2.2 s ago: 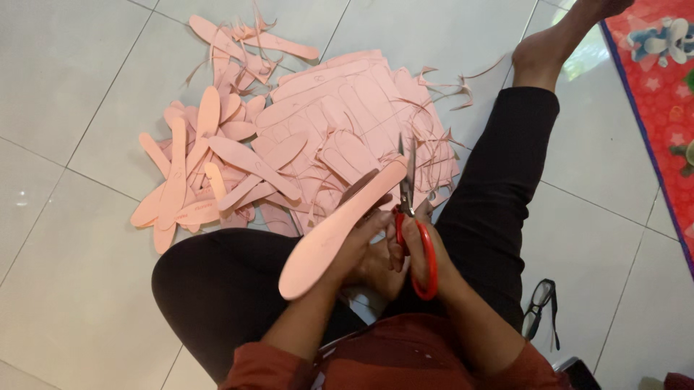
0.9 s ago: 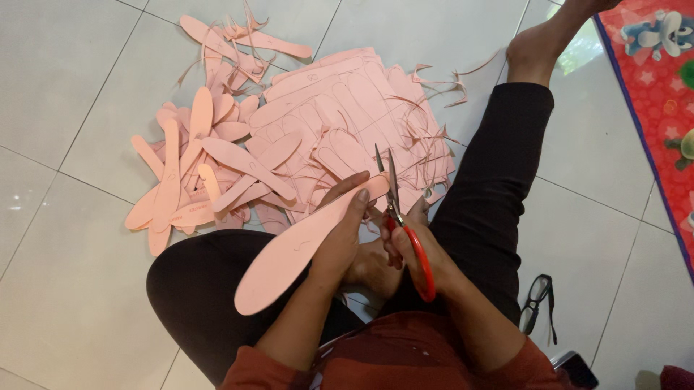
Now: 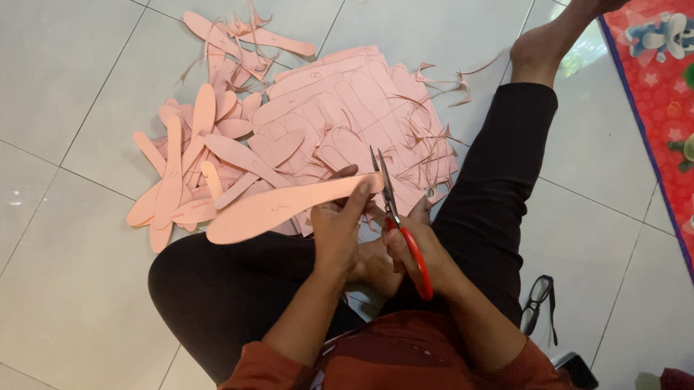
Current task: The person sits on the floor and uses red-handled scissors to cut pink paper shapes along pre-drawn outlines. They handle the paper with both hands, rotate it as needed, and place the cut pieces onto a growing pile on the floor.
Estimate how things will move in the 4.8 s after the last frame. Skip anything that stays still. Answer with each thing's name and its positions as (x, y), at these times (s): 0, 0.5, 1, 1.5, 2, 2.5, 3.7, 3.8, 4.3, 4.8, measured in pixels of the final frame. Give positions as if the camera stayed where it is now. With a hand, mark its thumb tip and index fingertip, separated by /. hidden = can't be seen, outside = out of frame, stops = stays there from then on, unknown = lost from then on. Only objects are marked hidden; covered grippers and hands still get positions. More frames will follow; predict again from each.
red-handled scissors: (396, 221) (399, 220) (397, 223) (395, 229) (394, 226) (392, 228) (401, 203) (396, 186) (398, 171) (401, 184)
pink paddle-shaped paper cutout: (290, 203) (292, 211) (281, 197) (271, 171) (285, 147) (285, 134) (242, 130) (248, 148) (242, 146) (242, 146)
pink paper with squiggle-marked outline: (336, 157) (336, 157) (336, 157) (336, 157) (336, 157) (336, 157) (336, 157) (336, 157) (340, 161) (297, 166)
left hand: (365, 183)/(356, 167) (377, 192)/(369, 179) (369, 191)/(359, 173) (360, 190)/(344, 161) (365, 188)/(349, 171) (363, 185)/(347, 167) (303, 161)/(277, 148) (326, 173)/(289, 168) (363, 195)/(345, 169) (328, 165)/(324, 152)
right hand: (391, 231)/(390, 248) (393, 231)/(375, 226) (391, 231)/(390, 245) (392, 238)/(395, 255) (386, 240)/(370, 212) (387, 238)/(387, 248) (387, 209)/(397, 220) (382, 196)/(405, 201) (386, 186)/(409, 173) (375, 215)/(393, 184)

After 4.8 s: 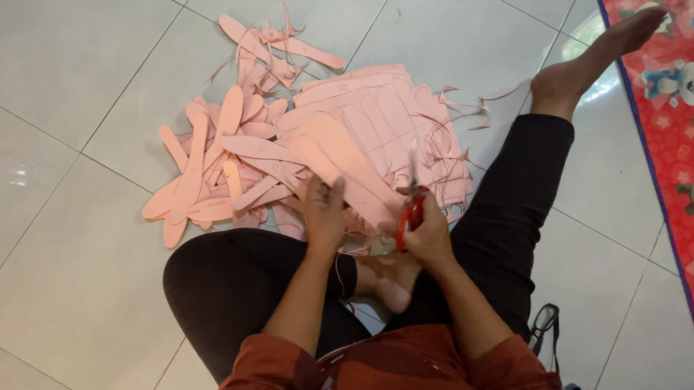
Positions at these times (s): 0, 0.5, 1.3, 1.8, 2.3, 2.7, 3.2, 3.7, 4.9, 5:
red-handled scissors: (413, 200) (439, 212) (401, 231) (396, 254) (404, 259) (407, 256) (409, 254) (409, 254) (418, 253) (412, 254)
pink paper with squiggle-marked outline: (343, 177) (377, 217) (312, 142) (321, 143) (331, 153) (331, 151) (366, 155) (364, 153) (389, 164) (376, 170)
pink paper with X-marked outline: (356, 163) (348, 149) (334, 125) (355, 103) (362, 103) (351, 102) (379, 111) (374, 115) (382, 131) (370, 136)
left hand: (344, 175)/(340, 162) (348, 205)/(329, 159) (327, 183)/(314, 162) (357, 191)/(344, 163) (370, 196)/(355, 166) (364, 190)/(353, 166) (379, 200)/(371, 178) (369, 192)/(362, 174) (377, 202)/(370, 181) (367, 194)/(360, 175)
right hand: (385, 228)/(405, 200) (422, 231)/(437, 214) (395, 248)/(383, 236) (388, 278)/(380, 248) (396, 270)/(397, 270) (398, 268)/(401, 276) (402, 266)/(403, 276) (399, 264)/(401, 279) (409, 264)/(412, 278) (405, 266)/(411, 283)

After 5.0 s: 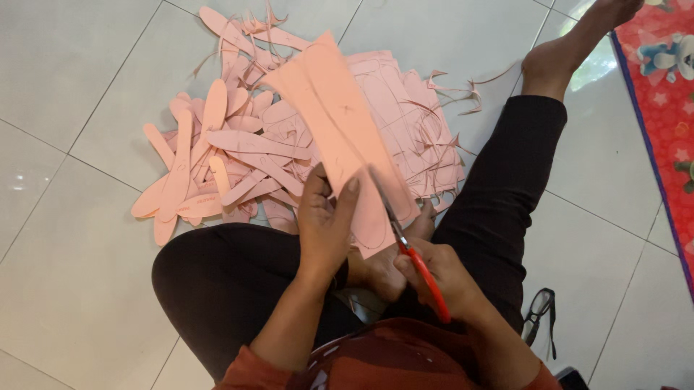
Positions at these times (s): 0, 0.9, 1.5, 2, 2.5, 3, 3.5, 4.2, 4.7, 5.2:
pink paper with squiggle-marked outline: (339, 157) (366, 173) (364, 175) (363, 175) (375, 196) (376, 198) (372, 200) (385, 218) (383, 226) (391, 244)
pink paper with X-marked outline: (357, 126) (395, 140) (392, 141) (389, 140) (401, 158) (402, 160) (392, 158) (410, 173) (401, 177) (409, 186)
left hand: (356, 184)/(349, 166) (379, 202)/(371, 168) (378, 201)/(369, 166) (372, 194)/(360, 162) (378, 202)/(366, 170) (382, 204)/(374, 174) (369, 191)/(349, 157) (386, 205)/(372, 175) (369, 189)/(342, 152) (381, 198)/(370, 171)
right hand: (397, 256)/(405, 272) (405, 256)/(397, 271) (398, 256)/(399, 270) (395, 250)/(402, 272) (402, 262)/(385, 245) (401, 254)/(392, 252) (401, 254)/(394, 251) (392, 253)/(390, 241) (391, 255)/(386, 251) (390, 255)/(385, 242)

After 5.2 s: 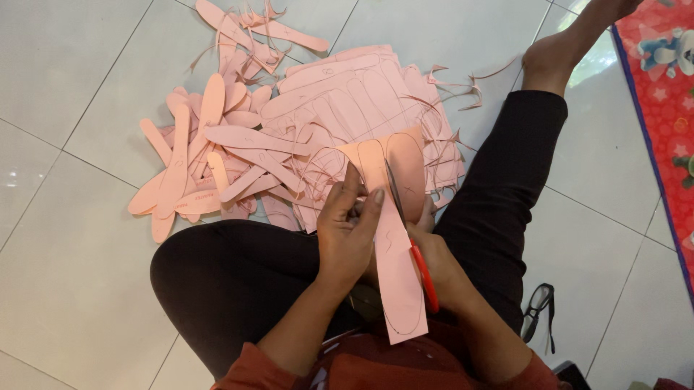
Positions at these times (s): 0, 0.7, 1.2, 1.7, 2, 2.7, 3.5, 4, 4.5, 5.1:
red-handled scissors: (411, 238) (410, 246) (410, 237) (408, 236) (406, 234) (411, 225) (409, 219) (406, 227) stops
pink paper with squiggle-marked outline: (391, 241) (390, 243) (397, 259) (394, 256) (393, 257) (401, 268) (381, 271) (375, 269) (376, 274) (379, 274)
pink paper with X-marked outline: (410, 182) (400, 183) (412, 189) (410, 190) (409, 189) (423, 193) (380, 154) stops
left hand: (381, 194)/(370, 166) (375, 182)/(372, 166) (383, 192)/(384, 188) (382, 192)/(383, 184) (379, 188)/(380, 193) (392, 198)/(394, 193) (384, 198)/(389, 196) (385, 202)/(391, 198) (385, 207)/(391, 200) (388, 207)/(392, 205)
right hand: (390, 251)/(385, 239) (385, 265)/(388, 250) (387, 255)/(389, 240) (389, 254)/(389, 248) (391, 249)/(392, 246) (394, 240)/(393, 234) (401, 230)/(394, 231) (398, 241)/(384, 221) (395, 244)/(387, 212) (399, 244)/(387, 216)

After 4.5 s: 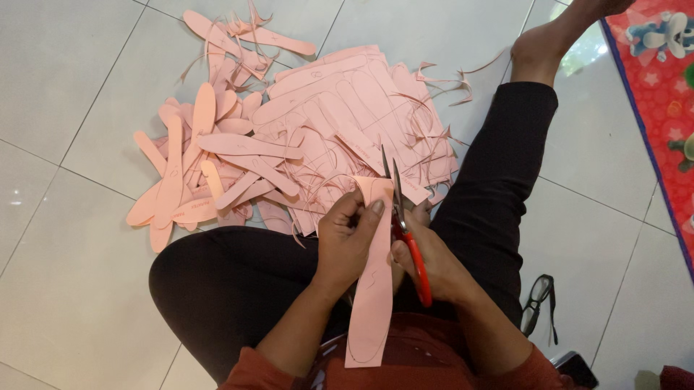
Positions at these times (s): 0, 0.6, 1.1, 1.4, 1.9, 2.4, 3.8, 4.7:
red-handled scissors: (403, 224) (404, 228) (404, 230) (407, 226) (409, 233) (418, 219) (403, 229) (404, 227)
pink paper with squiggle-marked outline: (374, 273) (377, 273) (360, 269) (364, 273) (346, 272) (326, 258) (294, 208) (291, 187)
left hand: (380, 206)/(385, 199) (383, 206)/(387, 204) (374, 206)/(380, 203) (381, 213)/(384, 214) (375, 216)/(378, 217) (366, 206)/(374, 182) (358, 194)/(360, 175) (374, 195)/(366, 173)
right hand: (391, 242)/(383, 211) (395, 242)/(383, 215) (396, 244)/(393, 248) (399, 245)/(392, 220) (406, 247)/(401, 234) (417, 223)/(404, 245) (403, 240)/(400, 256) (398, 246)/(383, 228)

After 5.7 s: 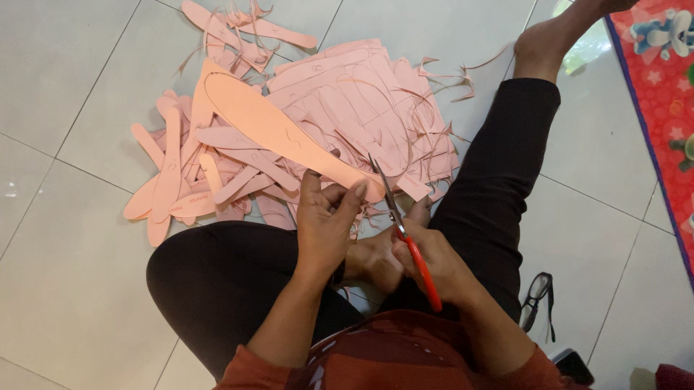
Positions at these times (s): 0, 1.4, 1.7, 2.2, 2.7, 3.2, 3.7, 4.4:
pink paper with squiggle-marked outline: (286, 135) (301, 107) (336, 111) (327, 110) (321, 118) (357, 131) (365, 140) (368, 140)
left hand: (363, 185)/(341, 158) (349, 184)/(319, 149) (370, 195)/(348, 158) (367, 192)/(343, 150) (352, 182)/(328, 147) (379, 202)/(368, 169) (383, 205)/(370, 170) (374, 192)/(360, 156)
right hand: (393, 243)/(397, 250) (390, 243)/(406, 258) (394, 248)/(393, 244) (394, 243)/(405, 255) (389, 245)/(403, 254) (394, 243)/(384, 223) (388, 238)/(381, 207) (397, 237)/(395, 239)

